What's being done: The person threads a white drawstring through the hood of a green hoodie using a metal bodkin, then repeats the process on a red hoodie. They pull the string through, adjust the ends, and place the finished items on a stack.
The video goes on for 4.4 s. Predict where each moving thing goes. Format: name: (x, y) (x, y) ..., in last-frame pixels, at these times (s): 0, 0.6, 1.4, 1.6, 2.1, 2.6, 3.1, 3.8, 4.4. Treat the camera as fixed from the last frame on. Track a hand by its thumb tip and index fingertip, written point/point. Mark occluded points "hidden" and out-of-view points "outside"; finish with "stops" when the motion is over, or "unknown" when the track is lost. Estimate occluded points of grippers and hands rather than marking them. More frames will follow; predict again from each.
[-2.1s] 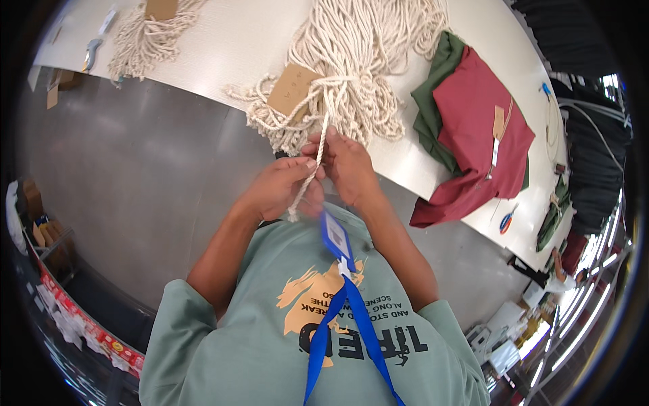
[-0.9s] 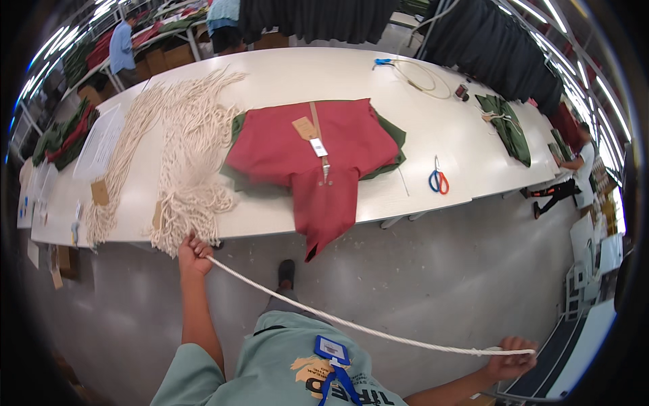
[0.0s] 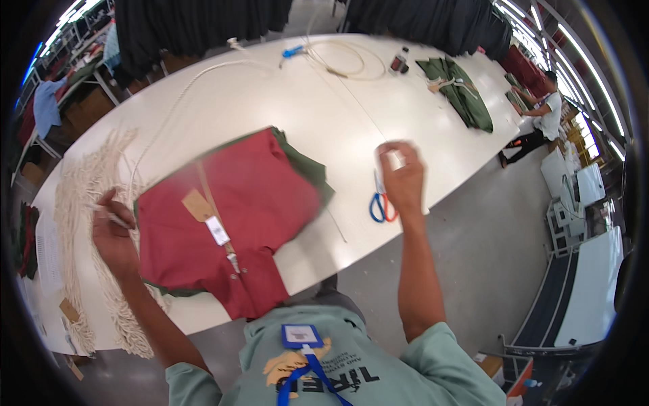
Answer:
white drawstring: (167, 114) (241, 183) (255, 189) (270, 184) (287, 190) (290, 196) stops
left hand: (101, 208)/(112, 192) (279, 224)/(283, 223) (326, 236)/(320, 230) (340, 233)/(332, 225) (360, 238)/(349, 212) (357, 235)/(353, 231) (339, 240)/(340, 242) (346, 240)/(348, 248) (347, 234)/(347, 229)
right hand: (386, 155)/(389, 154) (345, 237)/(336, 232) (368, 242)/(358, 235) (363, 232)/(354, 217) (367, 229)/(360, 224) (367, 230)/(364, 223) (380, 216)/(379, 213) (362, 238)/(359, 233) (356, 223)/(360, 232)

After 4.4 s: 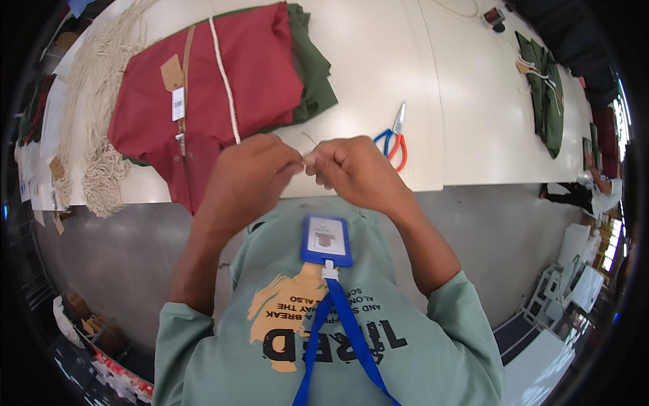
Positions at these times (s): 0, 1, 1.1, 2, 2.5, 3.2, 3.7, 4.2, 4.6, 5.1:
white drawstring: (227, 86) (203, 68) (202, 69) (188, 78) (194, 68) (195, 65) (199, 71) (200, 75) (190, 79) (177, 86)
thin metal bodkin: (310, 139) (297, 130) (290, 127) (210, 106) (227, 86) (235, 78) (236, 77) (227, 84) (213, 94) (200, 106)
left hand: (293, 164)/(292, 158) (221, 141)/(234, 147) (221, 143)/(234, 148) (188, 140)/(202, 129) (201, 127)/(212, 118) (206, 119)/(215, 113) (206, 131)/(215, 127) (210, 144)/(218, 136) (214, 153)/(222, 145) (196, 167)/(200, 121)
right hand: (314, 156)/(320, 170) (256, 178)/(259, 177) (251, 173)/(255, 173) (212, 105)/(212, 113) (228, 83)/(225, 92) (236, 76)/(234, 84) (233, 75)/(232, 84) (221, 85)/(222, 93) (205, 104)/(210, 109) (198, 153)/(190, 156)

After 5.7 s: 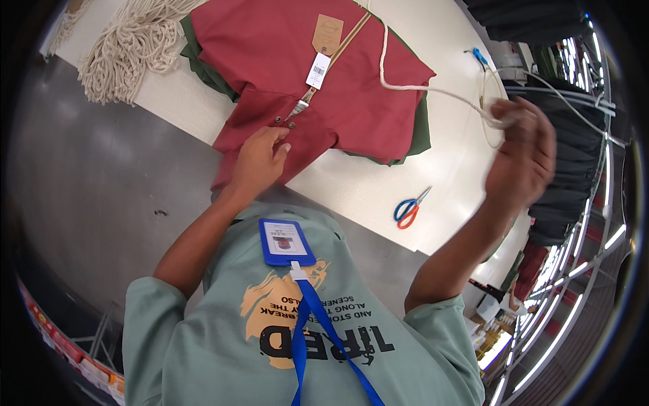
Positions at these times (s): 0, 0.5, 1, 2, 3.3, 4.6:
thin metal bodkin: (364, 133) (330, 125) (326, 123) (311, 128) hidden hidden
red hoodie: (312, 76) (312, 75) (313, 76) (313, 74) (312, 64) (329, 65)
left hand: (284, 145)/(283, 125) (295, 143)/(287, 134) (291, 141)/(290, 138) (299, 138)/(297, 138) (281, 155)/(280, 151) (261, 158)/(258, 156)
right hand: (503, 123)/(497, 106) (363, 129)/(359, 127) (361, 117)/(357, 118) (313, 129)/(310, 126) (306, 133)/(301, 126) (279, 143)/(278, 132)

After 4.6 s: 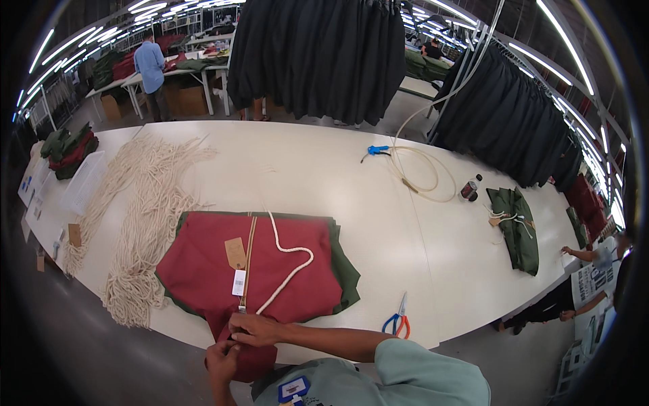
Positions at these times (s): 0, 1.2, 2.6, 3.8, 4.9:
white drawstring: (309, 254) (309, 254) (284, 258) (273, 243) (271, 252)
red hoodie: (251, 270) (245, 272) (237, 276) stops
left hand: (237, 348)/(237, 348) (238, 345)/(237, 343) (220, 354)/(221, 348) (242, 350)/(239, 351) (250, 345)/(251, 340)
right hand: (238, 336)/(235, 330) (243, 331)/(238, 329) (254, 334)/(253, 329) (246, 304)/(259, 305) (270, 333)/(269, 326)

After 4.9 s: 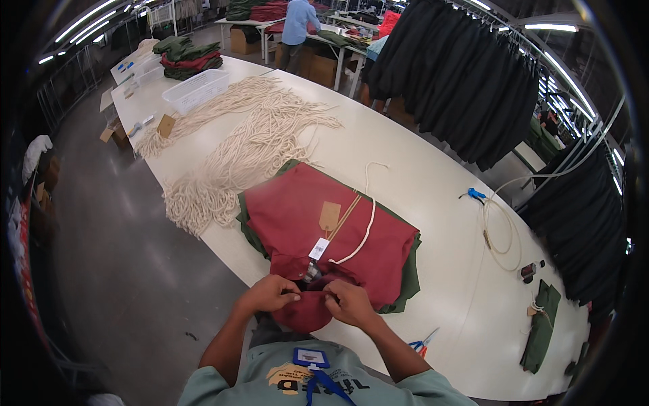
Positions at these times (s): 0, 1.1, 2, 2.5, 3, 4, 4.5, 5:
red hoodie: (322, 235) (326, 236) (325, 234) (321, 231) (329, 234) (344, 240) (340, 236) (335, 236)
left hand: (298, 299)/(300, 296) (311, 281)/(313, 277) (318, 280)/(321, 277) (315, 277)/(321, 273) (311, 274)/(318, 274) (300, 258)/(310, 258) (302, 256)/(303, 256) (299, 247)/(298, 247)
right hand: (326, 298)/(327, 291) (338, 289)/(339, 286) (329, 284)/(333, 284) (331, 289)/(334, 293) (323, 284)/(327, 285) (315, 278)/(317, 280) (312, 274)/(314, 276) (309, 270)/(312, 279)

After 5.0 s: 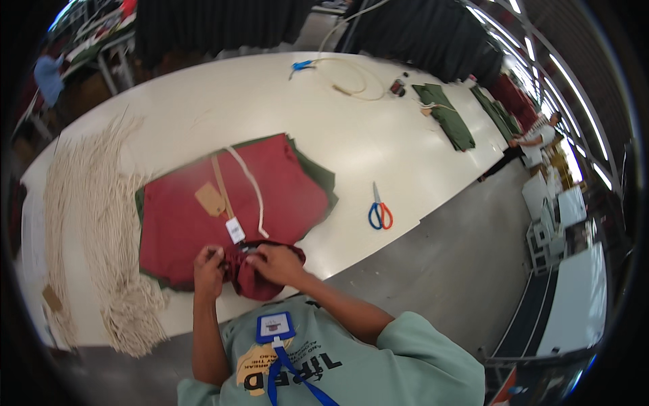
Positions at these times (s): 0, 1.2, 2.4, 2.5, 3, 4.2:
white drawstring: (255, 188) (219, 213) stops
thin metal bodkin: hidden (212, 251) (225, 243) (225, 243) (224, 247) (200, 241)
red hoodie: (233, 210) (224, 219) stops
left hand: (221, 250)/(221, 250) (203, 248)/(204, 251) (243, 261)/(246, 250) (245, 261)/(248, 250) (244, 262)/(245, 251) (223, 245)/(225, 247)
right hand: (250, 257)/(259, 258) (284, 268)/(291, 266) (255, 260)/(256, 262) (255, 259)/(256, 262) (255, 260)/(253, 262) (273, 264)/(283, 263)

